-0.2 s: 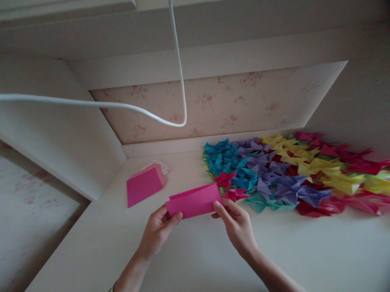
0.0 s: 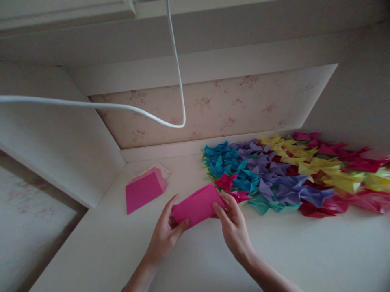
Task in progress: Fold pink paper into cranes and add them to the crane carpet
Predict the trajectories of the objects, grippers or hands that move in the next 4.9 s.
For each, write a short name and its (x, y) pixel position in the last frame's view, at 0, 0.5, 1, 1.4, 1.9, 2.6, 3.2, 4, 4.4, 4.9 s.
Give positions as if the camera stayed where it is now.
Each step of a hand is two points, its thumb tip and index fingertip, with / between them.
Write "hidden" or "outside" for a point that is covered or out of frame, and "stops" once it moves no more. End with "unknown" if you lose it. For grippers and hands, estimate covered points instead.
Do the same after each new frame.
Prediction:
pink square paper sheet: (197, 206) (200, 240) (202, 246) (202, 245) (203, 243) (211, 228) (213, 239) (214, 236) stops
left hand: (189, 217)/(181, 196) (186, 218)/(190, 229) (150, 196)/(152, 189) (145, 193)/(150, 182) (155, 197)/(157, 192) (209, 224)/(207, 206) (213, 235)/(207, 210) (208, 233)/(207, 211) stops
right hand: (215, 203)/(215, 196) (213, 210)/(213, 203) (209, 214)/(207, 209) (208, 215)/(206, 209) (208, 216)/(206, 211) (222, 205)/(221, 201) (220, 204)/(218, 203) (214, 209)/(216, 203) (215, 208)/(220, 201) (215, 208)/(221, 204)

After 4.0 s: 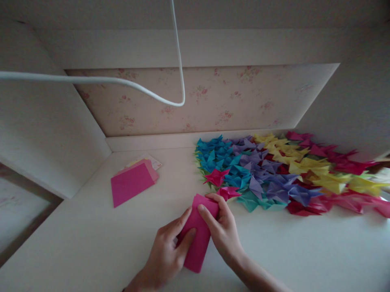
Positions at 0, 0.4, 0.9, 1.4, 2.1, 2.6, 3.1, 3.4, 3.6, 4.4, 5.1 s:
pink square paper sheet: (199, 233) (200, 230) (200, 231) (201, 232) (195, 227) (193, 224) (193, 227) (193, 227) (192, 227) (189, 225) (187, 223)
left hand: (193, 230)/(194, 207) (193, 226)/(193, 208) (192, 227)/(193, 208) (191, 229)/(196, 208) (183, 226)/(190, 203) (182, 222)/(186, 200) (180, 222)/(186, 201) (177, 224)/(185, 201) (178, 224)/(185, 201) (177, 219)/(181, 200) (174, 217)/(178, 198)
right hand: (202, 205)/(204, 199) (203, 204)/(209, 197) (203, 204)/(209, 200) (202, 205)/(207, 209) (205, 200)/(205, 208) (205, 198)/(201, 210) (200, 202)/(199, 200) (194, 206)/(192, 217) (203, 198)/(200, 215) (202, 200)/(196, 217) (192, 210)/(196, 229)

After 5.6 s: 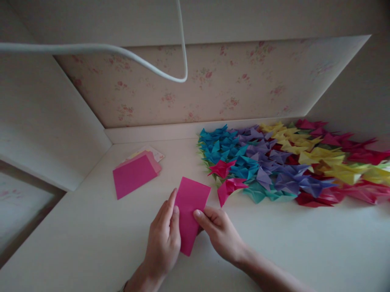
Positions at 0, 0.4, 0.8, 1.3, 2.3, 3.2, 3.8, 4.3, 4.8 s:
pink square paper sheet: (190, 213) (185, 208) (182, 206) (187, 210) (194, 205) (190, 199) (190, 195) stops
left hand: (177, 209)/(178, 189) (173, 206)/(172, 187) (169, 203)/(168, 186) (175, 205)/(174, 188) (172, 208)/(181, 203) (186, 205)/(189, 208) (187, 206)/(188, 211) (189, 207)/(188, 218) (186, 206)/(185, 214)
right hand: (193, 210)/(198, 228) (186, 220)/(195, 235) (181, 238)/(183, 245) (190, 213)/(192, 233) (205, 209)/(197, 203) (203, 206)/(200, 213) (202, 204)/(202, 207) (206, 199)/(206, 205) (204, 201)/(203, 208)

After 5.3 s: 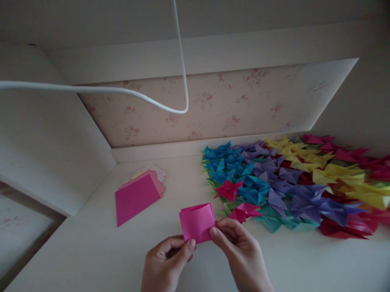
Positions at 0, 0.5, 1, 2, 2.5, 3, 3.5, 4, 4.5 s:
pink square paper sheet: (197, 224) (192, 237) (195, 252) (202, 255) (204, 252) (205, 256) (204, 243) (198, 244) (198, 242)
left hand: (195, 239)/(192, 250) (180, 232)/(168, 215) (187, 235)/(188, 230) (189, 239)/(191, 238) (190, 241)/(192, 241) (188, 238)/(190, 238) (187, 238)/(186, 226) (193, 249)/(196, 251) (197, 250)/(199, 253)
right hand: (211, 230)/(214, 230) (205, 238)/(207, 236) (204, 241)/(204, 229) (210, 229)/(205, 230) (212, 229)/(211, 244) (210, 232)/(205, 232) (209, 245)/(205, 241) (205, 255)/(197, 248) (207, 255)/(197, 246)

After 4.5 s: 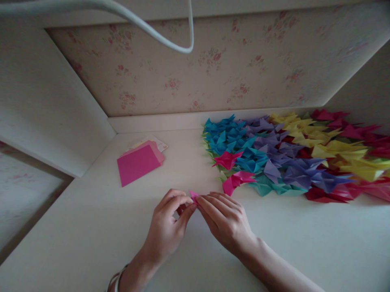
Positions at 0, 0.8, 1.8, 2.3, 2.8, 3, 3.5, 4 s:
pink square paper sheet: (195, 199) (196, 207) (196, 203) (199, 208) (199, 211) (200, 211) (201, 218) (193, 215)
left hand: (193, 204)/(195, 207) (190, 205)/(200, 203) (191, 199)/(193, 196) (193, 200)/(193, 213) (196, 203)/(196, 201) (194, 204)/(195, 190) (191, 202)/(193, 193) (180, 196)/(183, 201)
right hand: (202, 208)/(194, 201) (201, 207)/(194, 207) (204, 196)/(205, 180) (204, 200)/(200, 192) (203, 195)/(204, 200) (203, 195)/(204, 197) (202, 199)/(202, 196) (204, 193)/(205, 196)

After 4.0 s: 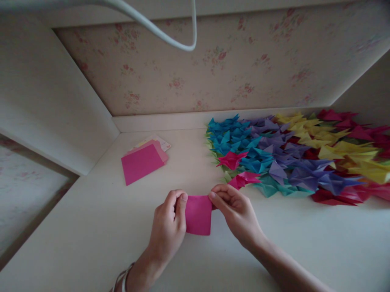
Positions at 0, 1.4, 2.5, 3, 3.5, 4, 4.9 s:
pink square paper sheet: (198, 215) (198, 212) (191, 204) (206, 209) (211, 212) (211, 215) (199, 199)
left hand: (185, 196)/(187, 201) (182, 196)/(185, 198) (177, 190)/(179, 195) (194, 202)/(196, 205) (200, 205)/(201, 206) (205, 196)/(208, 198) (194, 183)/(194, 187)
right hand: (209, 193)/(210, 195) (205, 198)/(209, 217) (200, 205)/(202, 225) (211, 191)/(211, 210) (213, 191)/(213, 206) (209, 190)/(211, 207) (208, 185)/(206, 195)

